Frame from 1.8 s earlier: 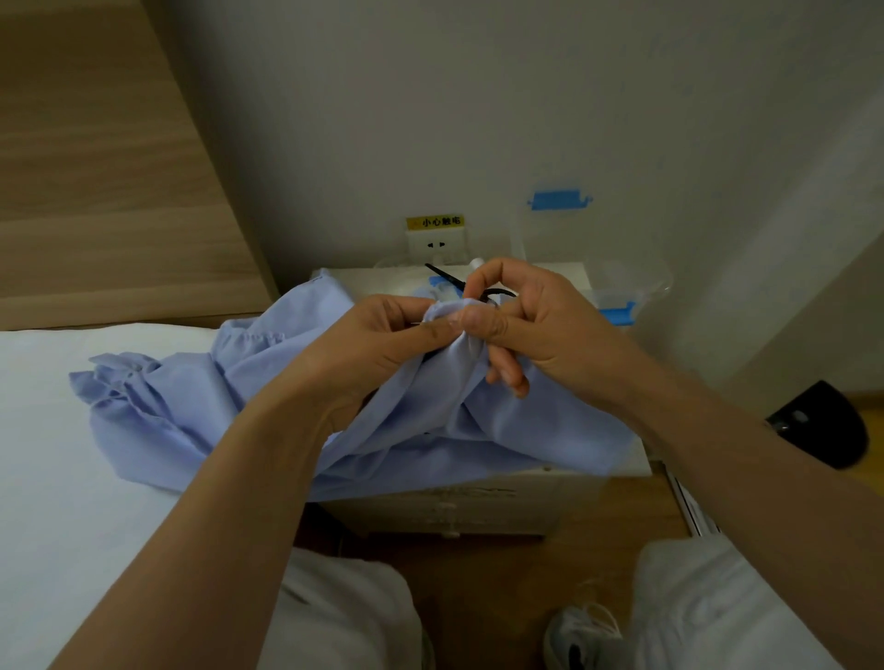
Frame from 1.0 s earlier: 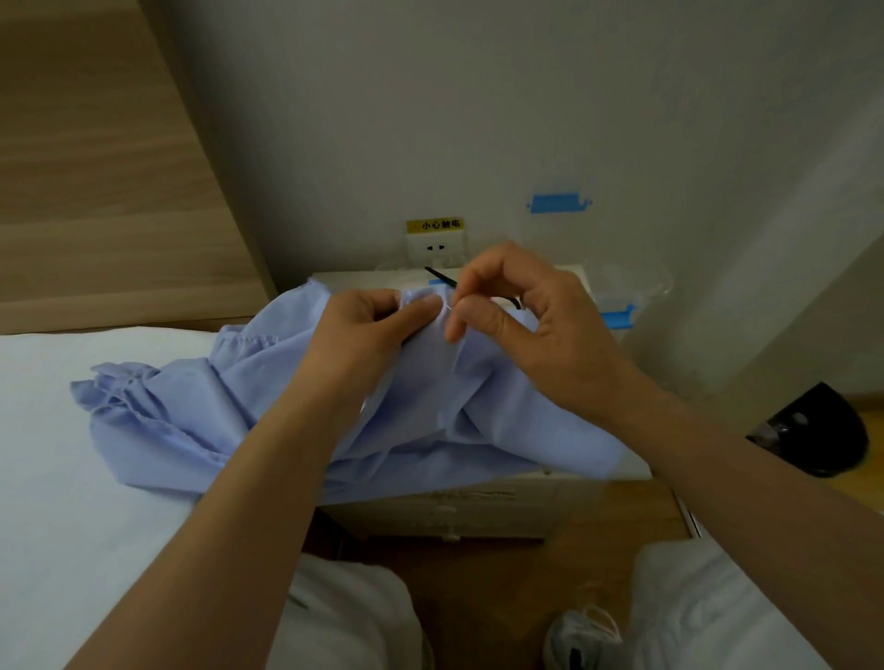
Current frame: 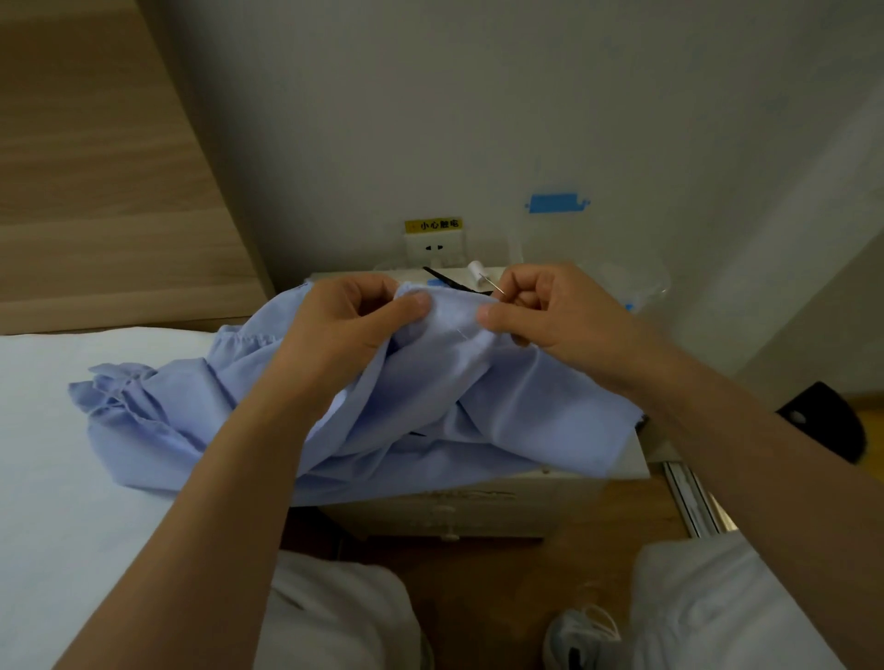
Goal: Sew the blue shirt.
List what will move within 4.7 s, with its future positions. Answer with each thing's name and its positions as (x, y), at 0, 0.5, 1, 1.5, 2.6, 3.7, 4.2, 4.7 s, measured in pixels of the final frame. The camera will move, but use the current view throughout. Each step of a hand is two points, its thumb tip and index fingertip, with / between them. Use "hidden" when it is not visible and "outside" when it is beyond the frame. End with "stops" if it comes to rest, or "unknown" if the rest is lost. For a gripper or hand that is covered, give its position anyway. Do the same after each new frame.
sewing needle with white thread: (495, 286) (522, 272) (529, 294) hidden hidden hidden (463, 396) (530, 295)
left hand: (426, 286)/(422, 328) (415, 272)/(414, 316) (413, 280)/(423, 304) (389, 262)/(404, 280) (372, 265)/(384, 286) (387, 267)/(402, 284) (386, 275)/(394, 294) (371, 280)/(378, 302)
right hand: (476, 312)/(496, 325) (473, 294)/(492, 291) (446, 353)/(454, 361) (488, 309)/(468, 315) (496, 336)/(498, 343) (492, 275)/(499, 271) (456, 332)/(453, 349) (524, 302)/(531, 322)

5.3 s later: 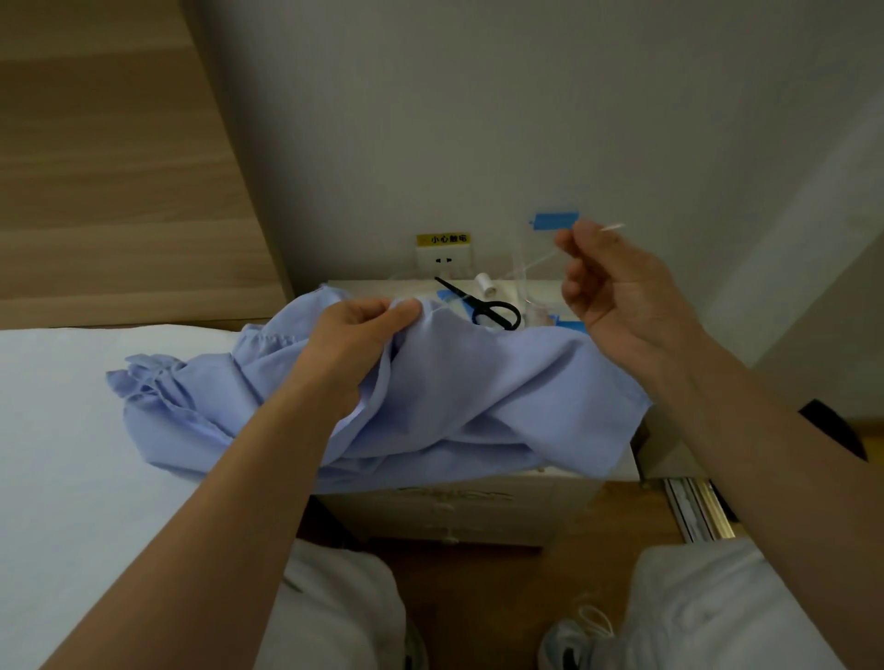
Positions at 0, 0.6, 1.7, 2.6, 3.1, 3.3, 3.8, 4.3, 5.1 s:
sewing needle with white thread: (608, 228) (441, 327) (467, 348) (460, 334) (460, 331) (457, 333) (455, 327) (451, 324) (444, 321)
left hand: (413, 298)/(424, 334) (412, 318)/(415, 350) (422, 322)/(429, 352) (421, 315)/(414, 351) (429, 321)/(438, 349) (434, 327)/(451, 339) (447, 327)/(456, 341) (450, 310)/(452, 336) (455, 314)/(446, 352)
right hand: (573, 223)/(574, 227) (460, 321)/(432, 320) (483, 351)/(436, 325) (475, 341)/(467, 343) (477, 334)/(470, 339) (471, 337)/(475, 343) (466, 323)/(476, 335) (451, 307)/(456, 303) (455, 306)/(453, 314)

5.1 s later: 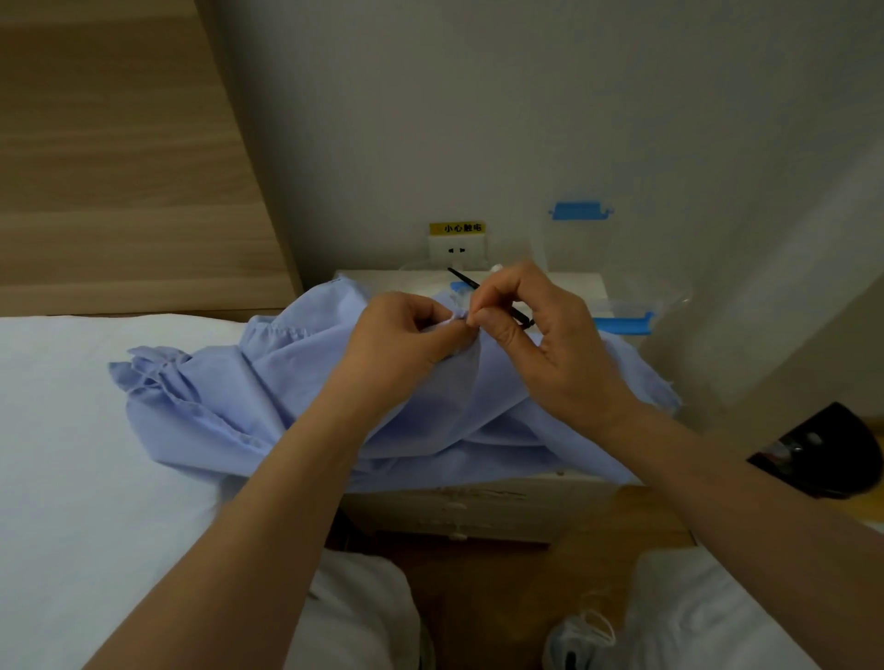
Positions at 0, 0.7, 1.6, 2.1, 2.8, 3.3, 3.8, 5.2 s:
sewing needle with white thread: (467, 318) (534, 248) (479, 319) (476, 320) (483, 332) (482, 329) (481, 325) (479, 315)
left hand: (477, 310)/(467, 350) (453, 299)/(457, 333) (445, 288)/(447, 317) (451, 290)/(443, 324) (467, 306)/(467, 322) (454, 304)/(461, 330) (453, 305)/(465, 334) (468, 313)/(483, 334)
right hand: (480, 302)/(476, 311) (538, 256)/(536, 262) (496, 316)/(475, 312) (498, 318)/(474, 319) (492, 332)/(486, 337) (492, 332)/(495, 337) (494, 328)/(500, 335) (487, 310)/(479, 302)

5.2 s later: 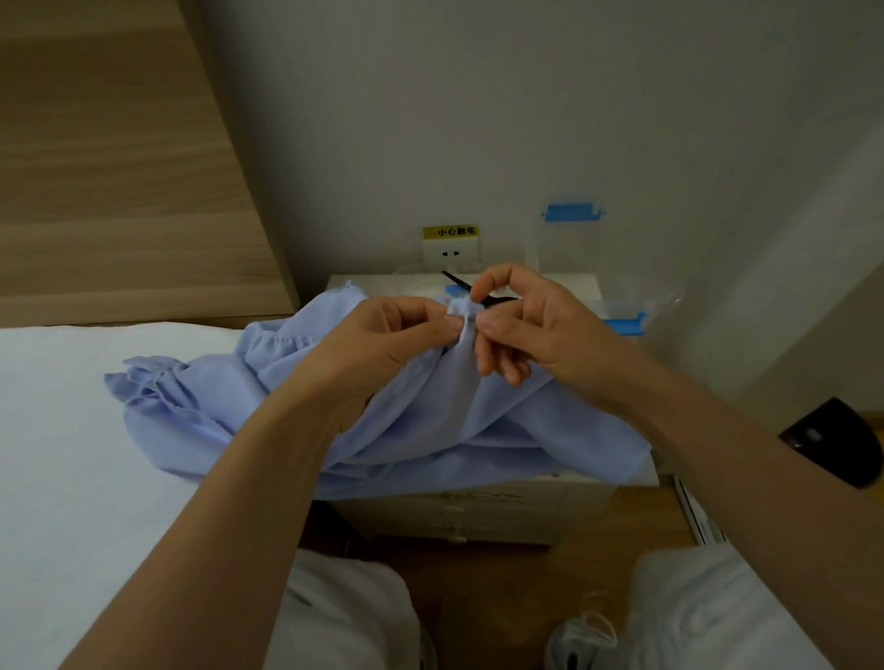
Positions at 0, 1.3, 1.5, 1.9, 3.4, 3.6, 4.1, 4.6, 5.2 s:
sewing needle with white thread: (470, 319) (507, 245) (488, 299) (494, 287) (467, 326) stops
left hand: (459, 317)/(473, 339) (431, 302)/(445, 332) (442, 302)/(444, 324) (438, 300)/(441, 320) (440, 295)/(441, 324) (422, 300)/(431, 338) (441, 295)/(442, 323) (427, 297)/(433, 328) (432, 299)/(438, 325)
right hand: (478, 314)/(470, 307) (514, 266)/(511, 272) (492, 298)/(483, 305) (504, 284)/(493, 294) (482, 322)/(457, 312) (481, 326)/(456, 314) (486, 325)/(458, 318) (483, 322)/(455, 312) (483, 322)/(455, 310)

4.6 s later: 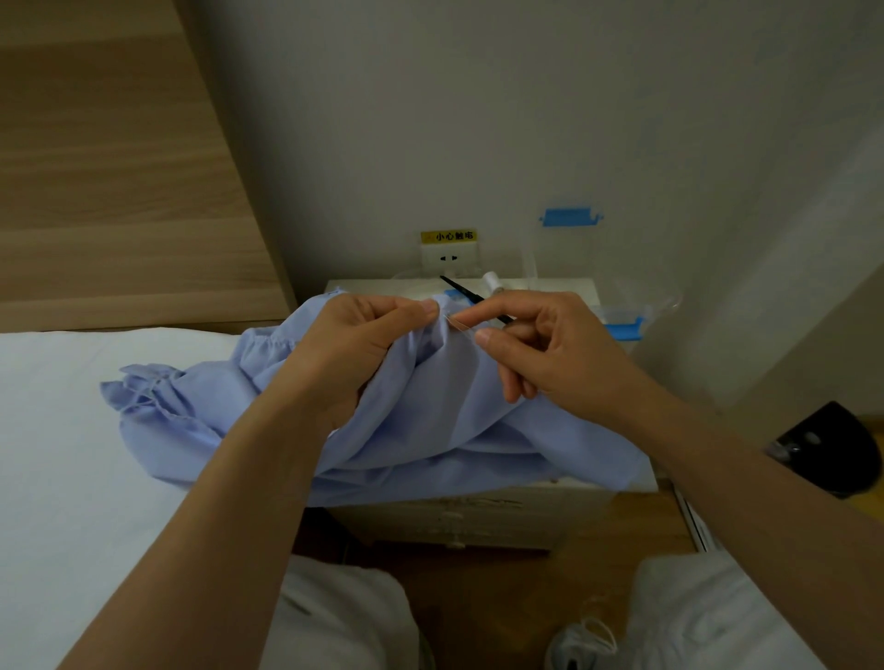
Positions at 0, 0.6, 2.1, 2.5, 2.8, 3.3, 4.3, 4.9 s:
light blue shirt: (409, 403) (409, 404) (414, 411) (414, 412) (411, 408) (412, 413) (409, 423) (409, 424)
sewing needle with white thread: (464, 329) (464, 329) (523, 233) (516, 234) (508, 250) (490, 286) (442, 348) (441, 348)
left hand: (425, 303)/(431, 334) (430, 305)/(436, 332) (444, 313)/(466, 304) (437, 324)/(458, 324) (421, 304)/(448, 298) (445, 342)/(448, 339) (426, 344)/(435, 359) (422, 338)/(437, 352)
right hand: (481, 328)/(453, 318) (481, 328)/(453, 316) (521, 258)/(511, 255) (513, 257)/(505, 253) (504, 267)/(499, 268) (486, 301)/(483, 299) (459, 357)/(447, 350) (465, 350)/(444, 339)

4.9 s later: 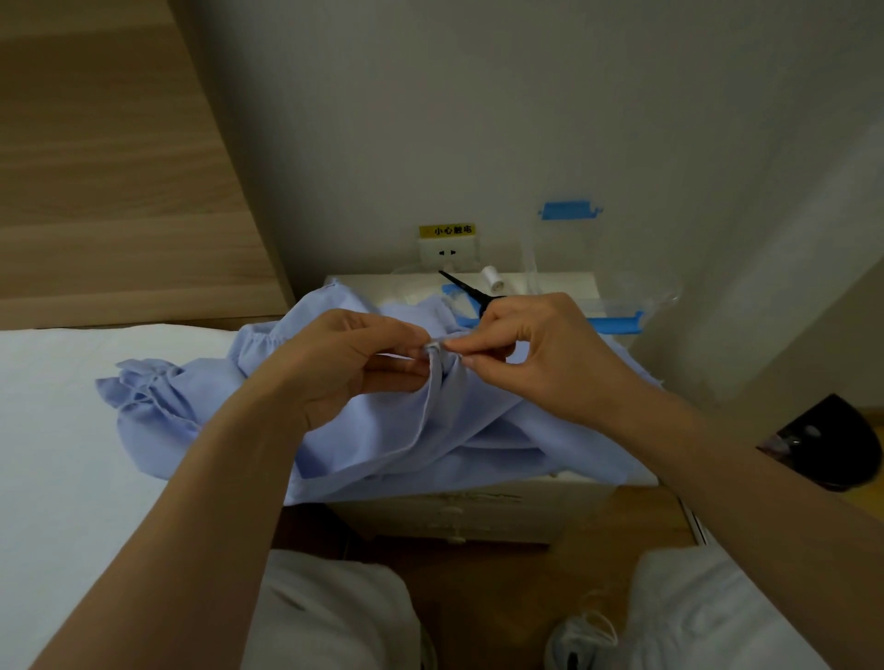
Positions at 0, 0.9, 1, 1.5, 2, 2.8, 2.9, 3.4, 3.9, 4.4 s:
sewing needle with white thread: (439, 343) (437, 344) (443, 336) (478, 295) (496, 286) (511, 298) (513, 301) (520, 294) (516, 301) (519, 307)
left hand: (420, 332)/(435, 346) (434, 323)/(442, 330) (436, 322)/(444, 329) (436, 321)/(443, 335) (425, 306)/(434, 326) (439, 312)/(445, 318) (438, 308)/(444, 312) (446, 307)/(455, 328) (462, 313)/(454, 337) (435, 313)/(439, 330)
right hand: (463, 344)/(442, 333) (458, 335)/(439, 313) (456, 335)/(435, 317) (476, 296)/(473, 301) (489, 292)/(489, 302) (455, 337)/(457, 351) (456, 331)/(458, 344) (459, 319)/(458, 328) (458, 323)/(458, 339) (466, 333)/(467, 334)

